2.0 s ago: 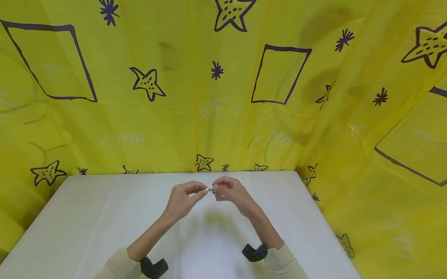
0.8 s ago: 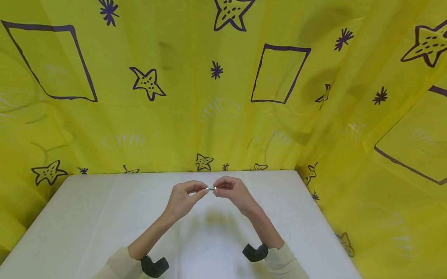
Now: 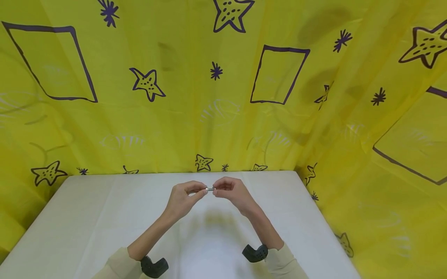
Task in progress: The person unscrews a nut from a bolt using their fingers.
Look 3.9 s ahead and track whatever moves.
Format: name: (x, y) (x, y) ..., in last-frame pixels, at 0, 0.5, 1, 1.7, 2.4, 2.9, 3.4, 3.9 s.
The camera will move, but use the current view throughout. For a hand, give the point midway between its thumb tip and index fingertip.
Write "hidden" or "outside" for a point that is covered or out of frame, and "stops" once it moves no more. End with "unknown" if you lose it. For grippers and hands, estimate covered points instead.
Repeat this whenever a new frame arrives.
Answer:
silver metal bolt: (209, 189) (209, 188) (208, 189) (208, 189) (208, 192) (205, 202) (204, 211) (202, 217)
small metal nut: (214, 188) (214, 188) (214, 189) (214, 189) (216, 192) (218, 202) (218, 211) (217, 216)
left hand: (210, 191) (210, 191) (209, 191) (210, 191) (208, 194) (205, 204) (204, 213) (203, 217)
right hand: (216, 191) (215, 188) (215, 191) (216, 189) (218, 194) (220, 204) (220, 213) (220, 218)

